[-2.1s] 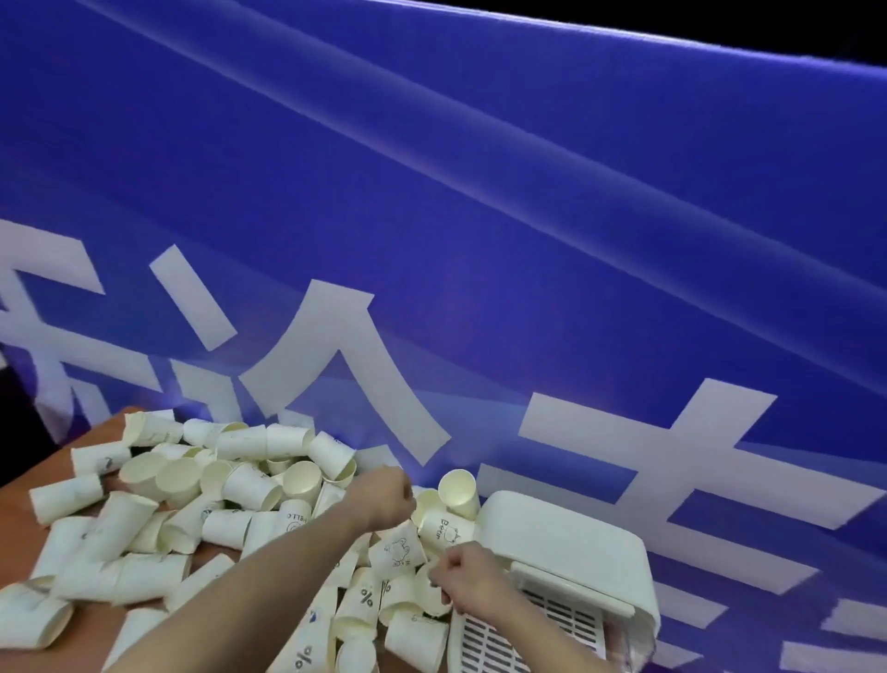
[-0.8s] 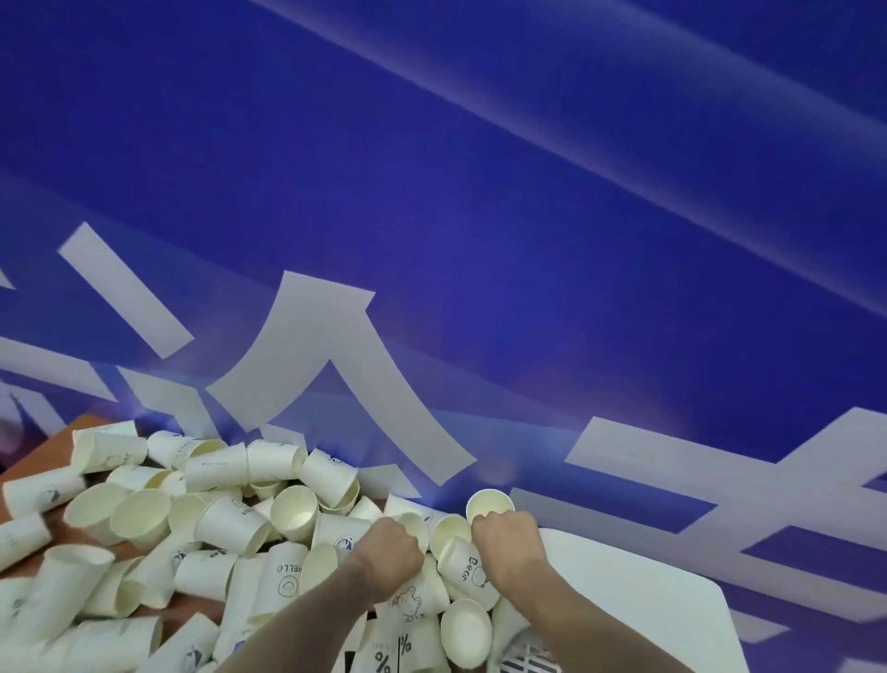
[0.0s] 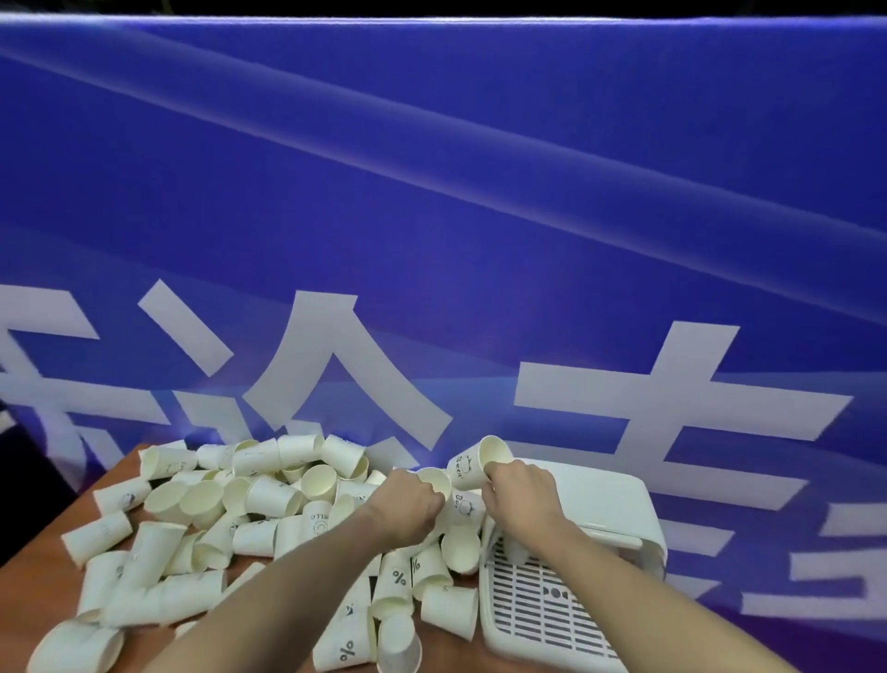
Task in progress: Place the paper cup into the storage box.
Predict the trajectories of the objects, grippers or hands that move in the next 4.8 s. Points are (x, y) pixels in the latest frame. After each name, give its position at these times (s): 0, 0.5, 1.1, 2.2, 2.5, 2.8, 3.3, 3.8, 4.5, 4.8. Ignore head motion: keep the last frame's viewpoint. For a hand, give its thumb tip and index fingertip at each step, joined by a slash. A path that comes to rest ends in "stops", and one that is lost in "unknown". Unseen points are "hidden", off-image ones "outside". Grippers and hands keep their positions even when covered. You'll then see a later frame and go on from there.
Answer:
white paper cup: (432, 487) (519, 559) (518, 599) hidden hidden hidden hidden hidden hidden hidden
white paper cup with black print: (478, 462) (575, 543) (581, 585) (514, 601) stops
white paper cup with deer drawing: (420, 526) (420, 526) (420, 526) (420, 526) (420, 526) (420, 526) (420, 524) (428, 516) (410, 497) (429, 529)
white paper cup with blue logo: (440, 486) (440, 486) (440, 486) (440, 486) (440, 486) (440, 486) (440, 486) (436, 485) (443, 468) (461, 495)
left hand: (426, 508)/(420, 506) (513, 596)/(500, 579) (495, 603)/(488, 603) (433, 591)/(412, 587) (423, 524)/(408, 520) (412, 490)/(402, 488) (426, 509)/(418, 500) (428, 514)/(415, 508) (401, 504)/(392, 507) (420, 547)/(409, 543)
right hand: (493, 483)/(493, 485) (574, 568)/(586, 579) outside/(596, 656) (527, 614)/(521, 599) (493, 535)/(490, 531) (472, 488)/(467, 485) (462, 480)/(450, 464) (462, 478)/(452, 471) (472, 460)/(472, 467) (482, 495)/(491, 503)

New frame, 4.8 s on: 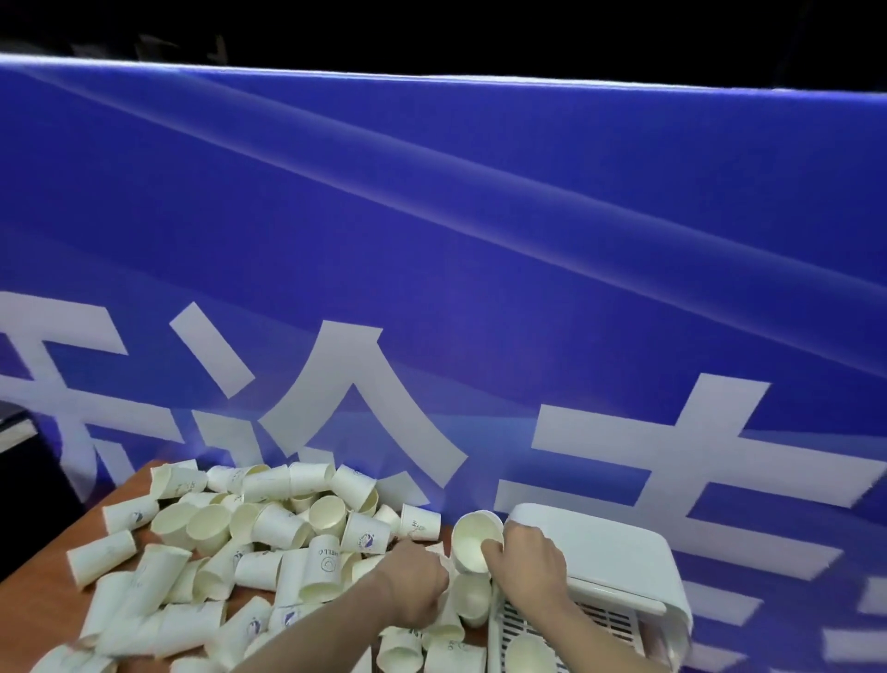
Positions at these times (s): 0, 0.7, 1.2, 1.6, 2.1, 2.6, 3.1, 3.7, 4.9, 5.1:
white paper cup with deer drawing: (441, 576) (528, 631) (545, 653) (547, 671) outside hidden hidden hidden hidden hidden
white paper cup with blue logo: (477, 541) (602, 636) (615, 664) (602, 642) (542, 642) (531, 664) hidden hidden hidden hidden
white paper cup with blue whale logo: (366, 534) (366, 534) (366, 534) (366, 534) (366, 534) (366, 534) (366, 534) (367, 531) (442, 570) (487, 601)
white paper cup with percent sign: hidden (389, 593) (389, 593) (389, 593) (389, 593) (389, 593) (389, 593) (390, 578) (493, 613) (546, 629)
left hand: (432, 595)/(420, 589) (531, 665)/(505, 656) outside (536, 672)/(511, 665) (456, 658)/(434, 656) (411, 621)/(393, 619) (352, 559)/(337, 557) (357, 520)/(341, 519) (432, 594)/(425, 587) (482, 627)/(471, 618)
right hand: (498, 543)/(507, 552) (635, 636)/outside outside (632, 653)/outside (565, 639)/(579, 665) (526, 590)/(538, 619) (433, 557)/(441, 566) (395, 596)/(411, 586) (518, 611)/(523, 628) (572, 633)/(575, 659)

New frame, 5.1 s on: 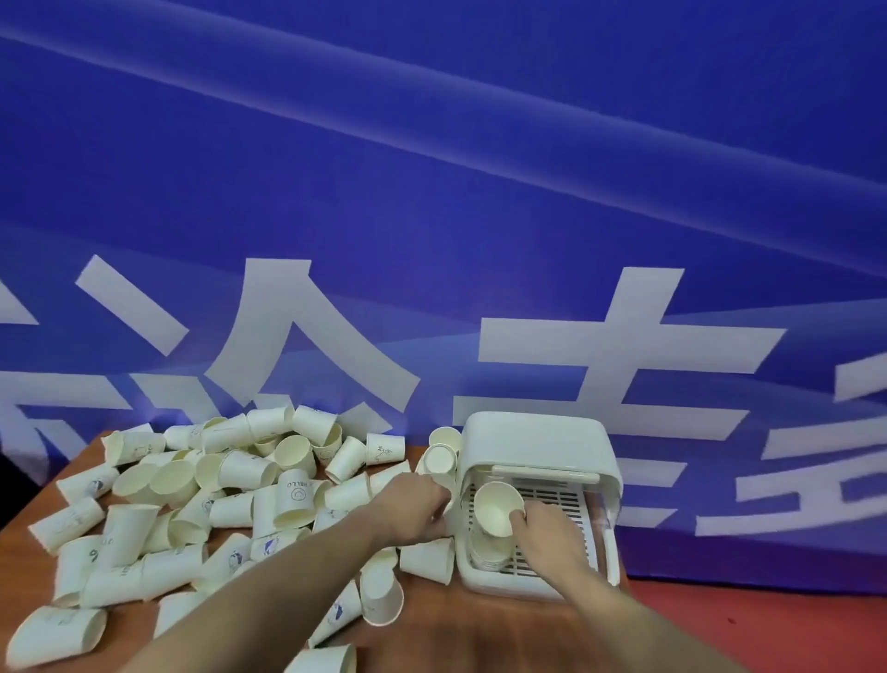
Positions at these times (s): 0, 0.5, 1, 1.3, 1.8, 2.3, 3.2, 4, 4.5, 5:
white paper cup with blue whale logo: (443, 497) (501, 515) (503, 534) (491, 541) hidden hidden hidden hidden hidden hidden
white paper cup with percent sign: (496, 509) (567, 535) (545, 513) (505, 505) (485, 528) (490, 534) stops
white paper cup with small lettering: (247, 470) (247, 470) (247, 470) (247, 470) (247, 470) (247, 470) (247, 470) (250, 467) (243, 455) (240, 453)
white paper cup with cream interior: (292, 454) (292, 454) (292, 454) (292, 454) (292, 454) (292, 454) (292, 454) (296, 451) (292, 442) (294, 434)
left hand: (440, 518)/(430, 513) (493, 536)/(484, 532) (487, 538)/(471, 532) (452, 517)/(435, 517) (389, 539)/(378, 534) (347, 483)/(335, 478) (168, 513)/(164, 512) (231, 472)/(222, 479) (230, 454)/(228, 459) (226, 453)/(223, 458)
right hand: (519, 509)/(523, 529) (594, 542)/(594, 562) (569, 519)/(571, 541) (527, 506)/(533, 529) (500, 521)/(512, 538) (439, 473)/(450, 481) (267, 478)/(280, 485) (292, 464)/(289, 469) (284, 455)/(288, 459) (282, 452)/(287, 461)

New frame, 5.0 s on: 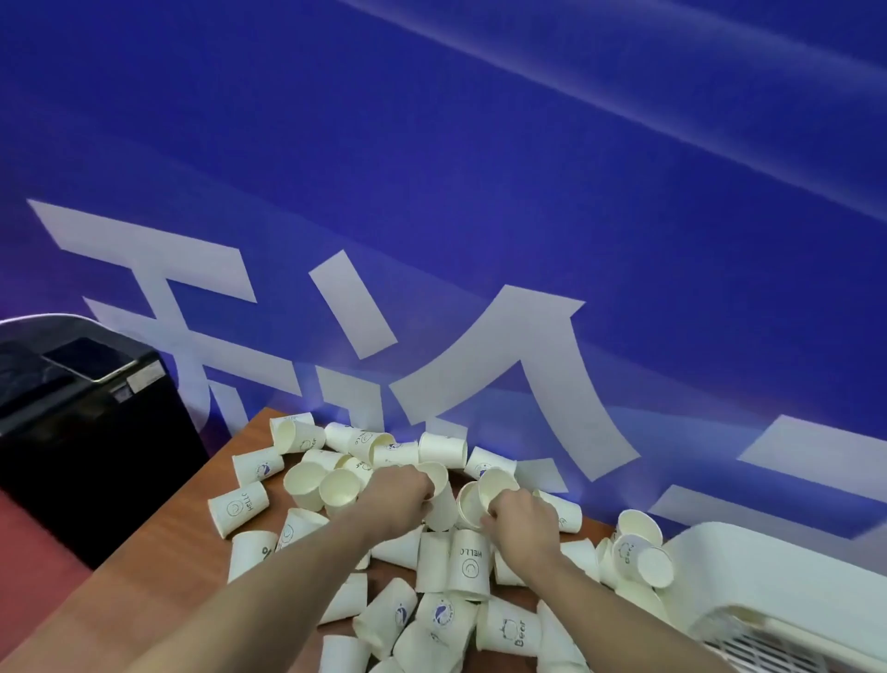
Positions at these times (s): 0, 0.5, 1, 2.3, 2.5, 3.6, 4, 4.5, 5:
white paper cup with small lettering: (437, 497) (572, 559) outside hidden hidden hidden hidden hidden hidden
white paper cup with cream interior: (496, 490) (631, 567) outside outside outside stops
white paper cup with percent sign: (566, 644) (566, 644) (566, 644) (566, 644) (566, 644) (566, 644) (569, 637) (572, 635) (623, 638)
white paper cup with blue print: (640, 602) (640, 602) (640, 602) (640, 602) (640, 602) (640, 602) (637, 600) (641, 600) (682, 620)
left hand: (427, 496)/(419, 498) (562, 558)/(551, 556) outside/(725, 666) (728, 672)/(701, 653) (676, 671)/(654, 649) (557, 637)/(545, 626) (567, 666)/(547, 637) (556, 606)/(546, 605) (611, 606)/(589, 594)
right hand: (490, 513)/(497, 528) (631, 600)/(644, 622) outside outside outside (674, 649)/(657, 642) (650, 645)/(631, 627) (656, 635)/(638, 626) outside/(694, 671)

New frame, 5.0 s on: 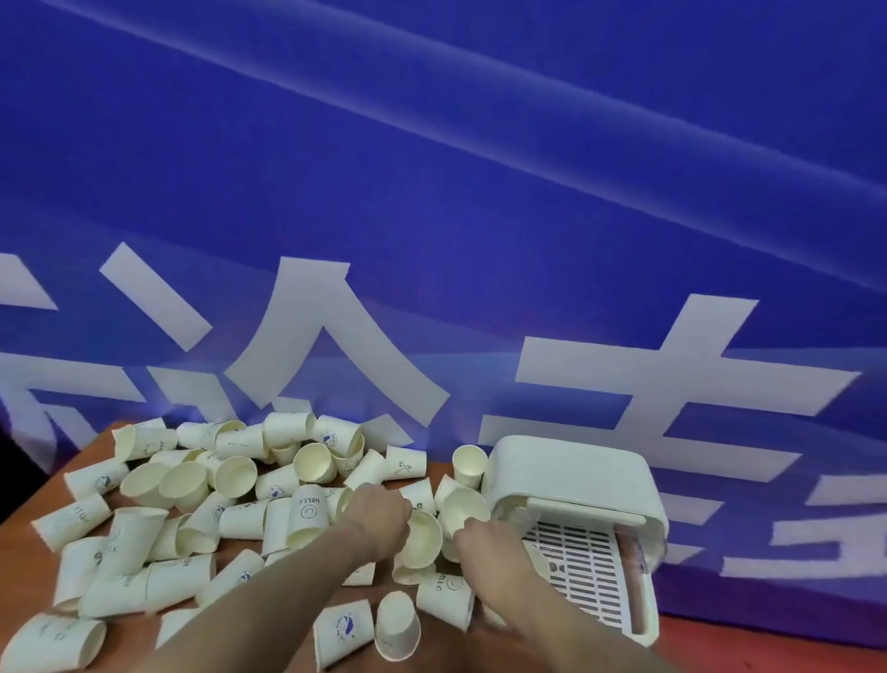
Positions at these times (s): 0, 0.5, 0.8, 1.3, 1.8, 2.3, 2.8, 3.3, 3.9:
white paper cup with percent sign: (419, 541) (496, 530) (540, 551) (529, 571) hidden hidden hidden hidden hidden
white paper cup with blue print: (463, 515) (562, 529) (610, 560) (615, 559) (534, 552) (518, 565) hidden hidden hidden
left hand: (405, 517)/(393, 514) (478, 505)/(462, 512) (517, 516)/(505, 532) (511, 537)/(492, 540) (454, 530)/(436, 531) (394, 540)/(379, 537) (375, 527)/(363, 523) (336, 509)/(328, 505) (377, 492)/(394, 475)
right hand: (483, 548)/(470, 551) (581, 556)/(580, 563) (622, 596)/(631, 610) (629, 615)/(641, 624) (572, 588)/(564, 582) (558, 596)/(538, 579) (481, 545)/(473, 533) (436, 498)/(432, 497) (423, 486)/(431, 481)

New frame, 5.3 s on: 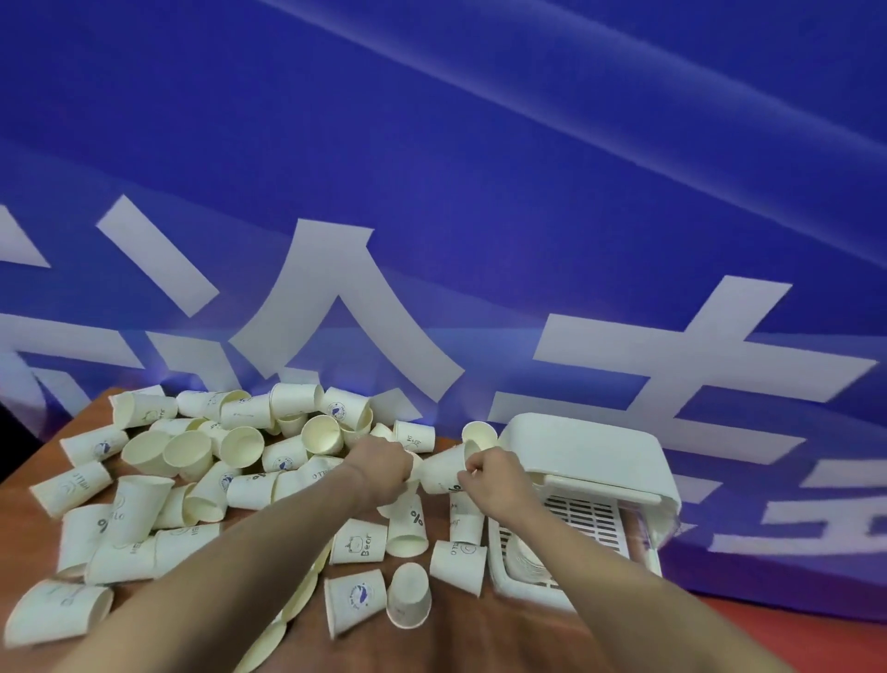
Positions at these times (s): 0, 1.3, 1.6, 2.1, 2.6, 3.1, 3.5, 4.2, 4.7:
plain white paper cup: (407, 472) (546, 538) (549, 542) hidden hidden hidden hidden hidden hidden
white paper cup with percent sign: (446, 469) (621, 554) (607, 521) (552, 527) (539, 535) (548, 538) (541, 540) (541, 512) (547, 512)
left hand: (405, 477)/(392, 474) (547, 560)/(525, 547) (549, 539)/(529, 524) (479, 522)/(457, 520) (440, 540)/(426, 540) (513, 501)/(495, 512) (525, 522)/(523, 544) (522, 513)/(529, 523) (496, 509)/(502, 530)
right hand: (464, 474)/(467, 485) (639, 572)/(643, 582) (623, 538)/(622, 549) (564, 540)/(569, 546) (547, 561)/(545, 558) (559, 498)/(567, 537) (558, 522)/(548, 543) (559, 498)/(549, 513) (581, 546)/(585, 568)

